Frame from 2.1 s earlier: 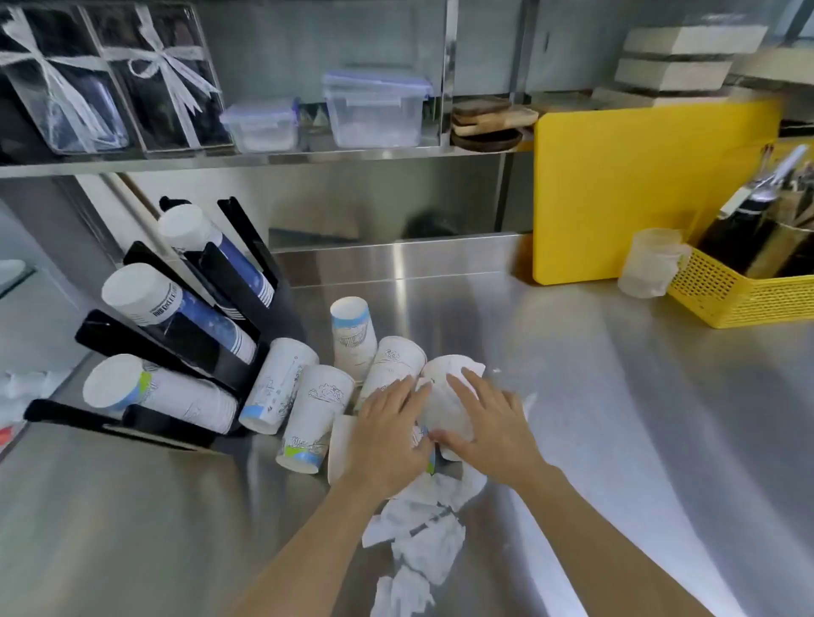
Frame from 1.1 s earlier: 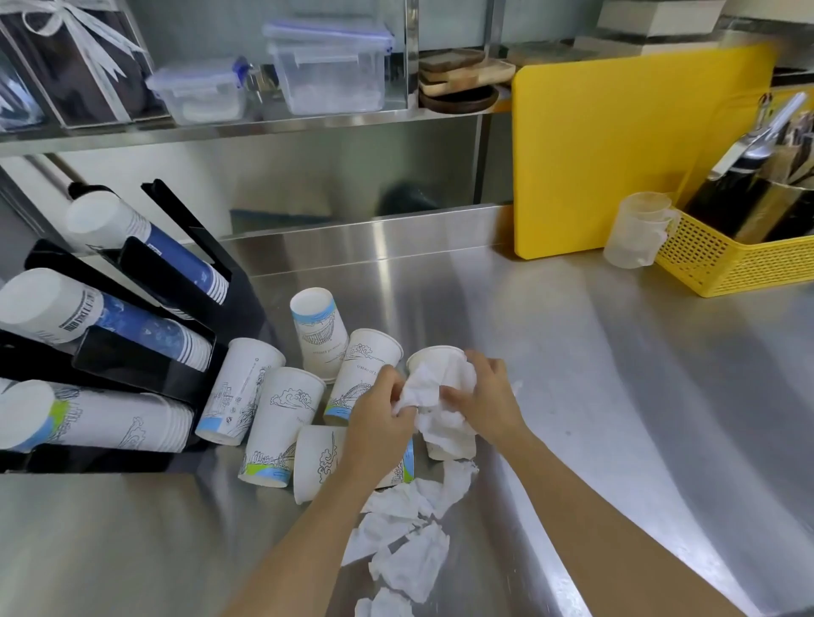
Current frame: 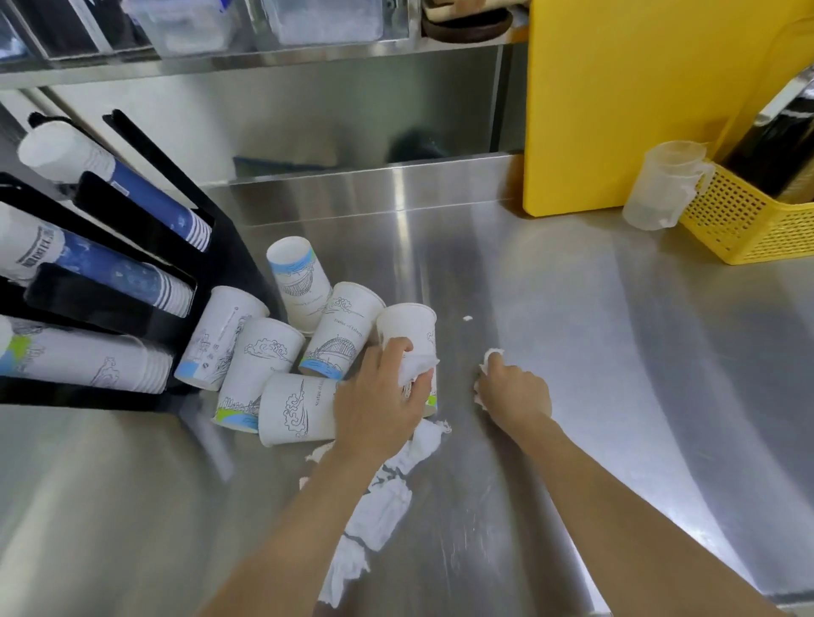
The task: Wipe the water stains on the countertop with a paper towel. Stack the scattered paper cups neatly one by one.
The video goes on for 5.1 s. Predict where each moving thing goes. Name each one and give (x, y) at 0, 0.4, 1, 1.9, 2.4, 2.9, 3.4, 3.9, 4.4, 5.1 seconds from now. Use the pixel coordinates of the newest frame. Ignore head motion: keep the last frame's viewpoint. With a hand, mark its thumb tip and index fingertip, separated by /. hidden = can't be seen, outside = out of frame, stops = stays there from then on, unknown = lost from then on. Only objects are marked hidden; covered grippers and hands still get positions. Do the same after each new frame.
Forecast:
crumpled white paper towel: (488, 369) (482, 401) (407, 451) (441, 481) (158, 613) outside outside outside hidden hidden
torn white paper towel: (376, 506) (383, 507) (358, 520) (383, 550) outside outside outside outside hidden hidden
left hand: (427, 368)/(407, 345) (405, 452)/(377, 417) (333, 464)/(321, 460) (371, 591)/(371, 554) outside outside outside outside outside outside
right hand: (485, 369)/(499, 352) (487, 387)/(498, 386) (387, 450)/(430, 418) (441, 471)/(455, 481) (188, 562)/(201, 578) outside outside outside outside (78, 406)/(78, 297)

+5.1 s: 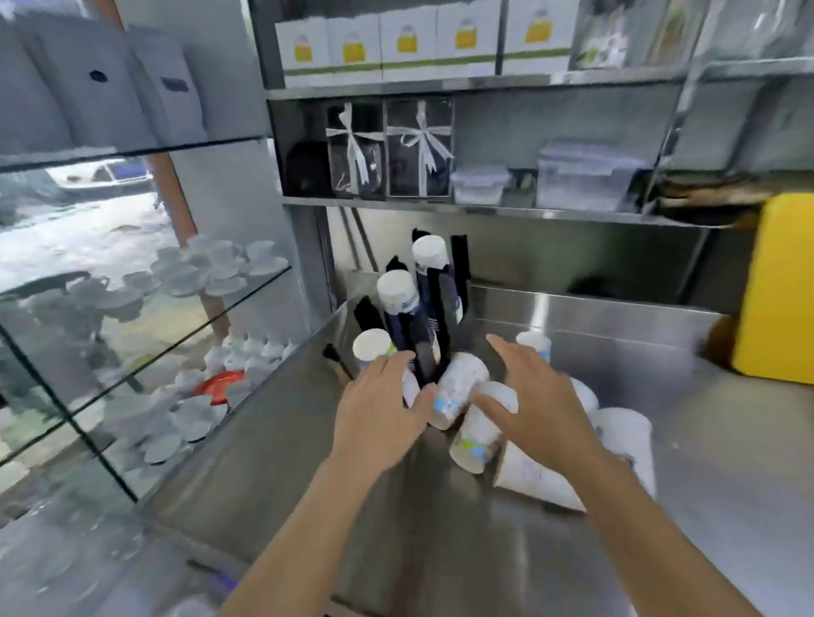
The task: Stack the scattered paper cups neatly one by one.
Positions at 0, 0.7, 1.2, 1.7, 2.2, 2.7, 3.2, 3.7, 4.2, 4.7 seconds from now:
white paper cup with green and blue band: (537, 476) (525, 466) (466, 450) (406, 450) (412, 457) (412, 457) (412, 457) (412, 457) (412, 457) (420, 466)
white paper cup with green and blue band: (481, 429) (481, 429) (481, 429) (481, 429) (481, 429) (496, 406) (499, 419) (472, 336) (404, 413) (409, 422)
left hand: (431, 377)/(413, 344) (513, 456)/(507, 452) (492, 448)/(435, 397) (430, 486)/(393, 421) (439, 407)/(416, 360) (502, 402)/(472, 380) (519, 396)/(485, 393) (485, 343)/(452, 283) (395, 408)/(386, 393) (401, 414)/(390, 400)
right hand: (472, 391)/(489, 331) (529, 490)/(532, 425) (459, 479)/(490, 398) (406, 488)/(427, 407) (438, 435)/(466, 377) (496, 425)/(527, 388) (495, 415)/(518, 375) (467, 355)/(509, 297) (409, 443)/(416, 388) (430, 436)/(441, 389)

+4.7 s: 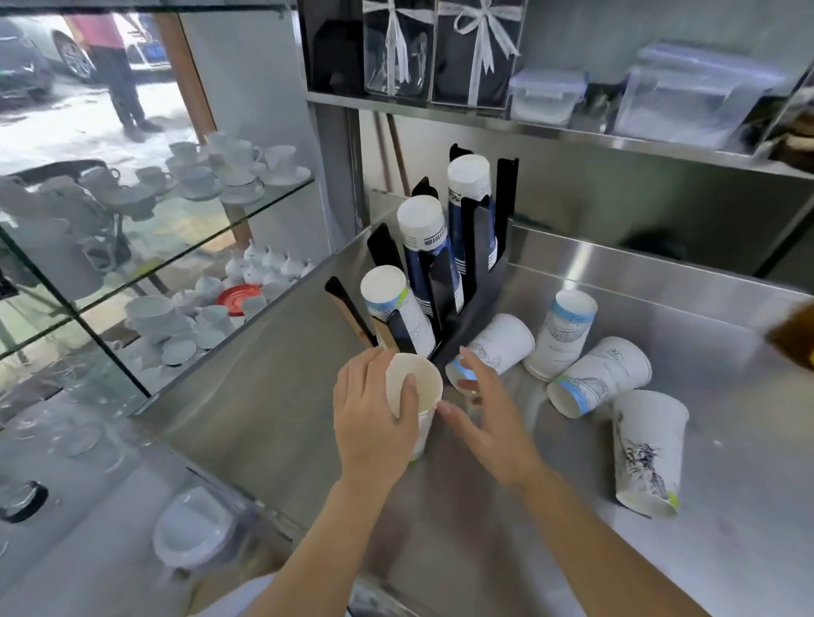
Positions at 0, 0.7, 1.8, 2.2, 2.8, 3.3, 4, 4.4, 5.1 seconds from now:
white paper cup with green and blue band: (420, 430) (404, 425) (404, 425) (404, 425) (398, 429) stops
white paper cup with blue band: (493, 349) (507, 336) (484, 262) (410, 346) (398, 376) (399, 377) (399, 377) (399, 377) hidden
white paper cup with black statue drawing: (649, 452) (649, 452) (649, 452) (649, 452) (649, 452) (649, 452) (658, 421) (612, 299) (405, 349)
left hand: (405, 374)/(395, 354) (497, 339)/(472, 321) (502, 271)/(463, 181) (406, 354)/(384, 295) (373, 377)/(379, 363) (583, 382)/(571, 351) (671, 425)/(619, 369) (610, 331)/(580, 215) (399, 375)/(381, 314)
right hand: (435, 401)/(457, 348) (500, 348)/(535, 320) (467, 289)/(527, 217) (399, 381)/(437, 303) (407, 402)/(419, 351) (599, 377)/(628, 353) (674, 419)/(727, 387) (604, 321)/(690, 237) (408, 383)/(433, 304)

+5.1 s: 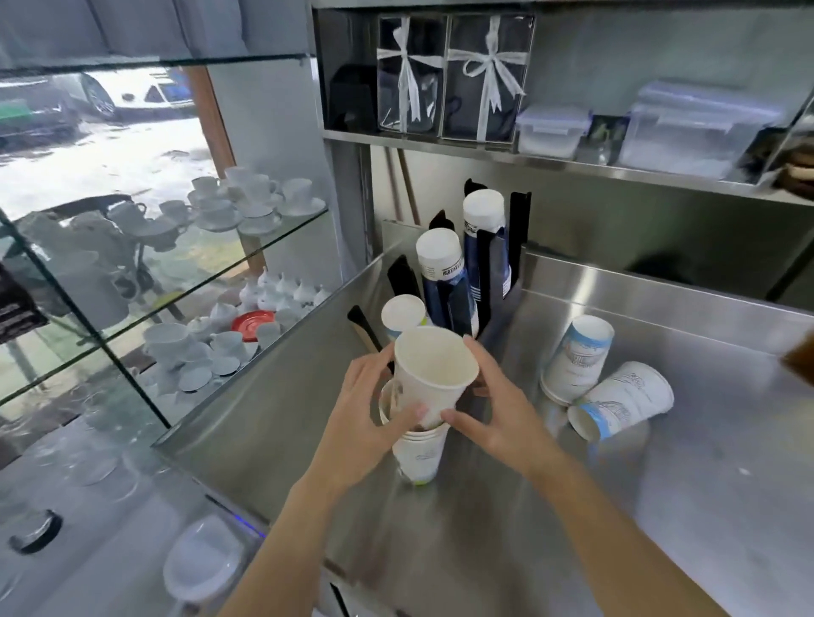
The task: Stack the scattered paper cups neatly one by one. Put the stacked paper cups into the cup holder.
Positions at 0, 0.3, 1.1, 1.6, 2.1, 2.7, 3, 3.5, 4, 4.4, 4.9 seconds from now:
white paper cup with green and blue band: (418, 461) (418, 461) (418, 461) (418, 461) (418, 461) (418, 461) (418, 461) (418, 458) (519, 428) (617, 421) (631, 296)
white paper cup with black statue drawing: (430, 377) (419, 400) (418, 404) (418, 404) (418, 404) (418, 404) hidden hidden hidden hidden hidden
white paper cup with blue band and sketches: (621, 401) (621, 401) (621, 401) (626, 392) (662, 364) (469, 319) (428, 368) (418, 399) (533, 321) hidden hidden
left hand: (427, 403)/(407, 343) (407, 400)/(405, 380) (553, 346)/(527, 328) (616, 394)/(594, 385) (682, 361)/(622, 309) (476, 342)/(437, 250) (439, 394)/(401, 323) (430, 453)/(399, 377) (482, 410)/(518, 333) (610, 423)/(592, 328) (655, 321)/(632, 275)
right hand: (434, 410)/(457, 332) (430, 417)/(441, 367) (579, 389)/(594, 356) (635, 390)/(652, 383) (672, 348)/(703, 319) (471, 334)/(512, 267) (430, 393)/(454, 330) (417, 439)/(438, 361) (544, 336)/(537, 330) (610, 332)/(587, 350) (667, 262)/(634, 259)

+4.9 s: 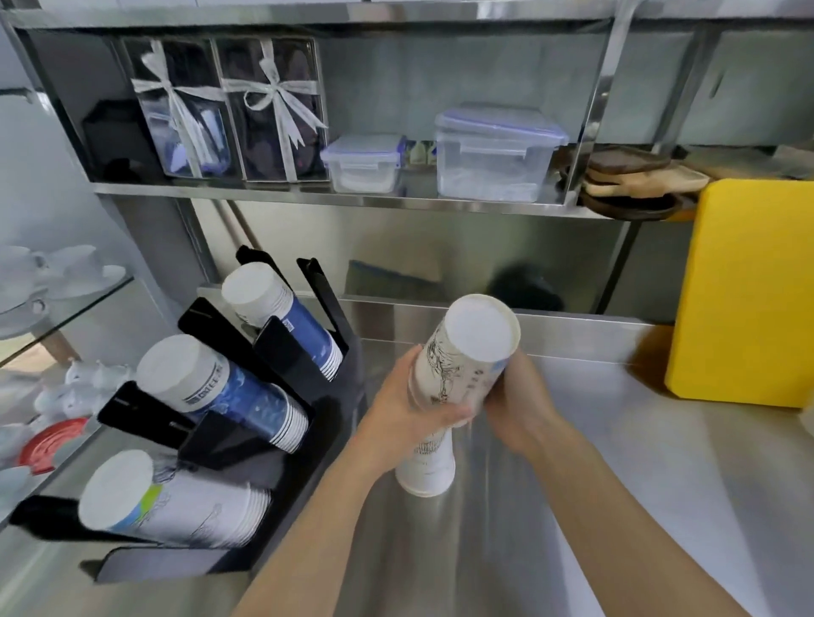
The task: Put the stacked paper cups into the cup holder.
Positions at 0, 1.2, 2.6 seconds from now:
white paper cup with green and blue band: (463, 360) (412, 424) (92, 353)
white paper cup with blue band and building drawing: (427, 463) (424, 501) (4, 544)
left hand: (475, 416)/(446, 349) (436, 490)/(417, 441) (33, 478)/outside
right hand: (482, 326)/(448, 327) (422, 504)/(430, 439) (28, 507)/(0, 423)

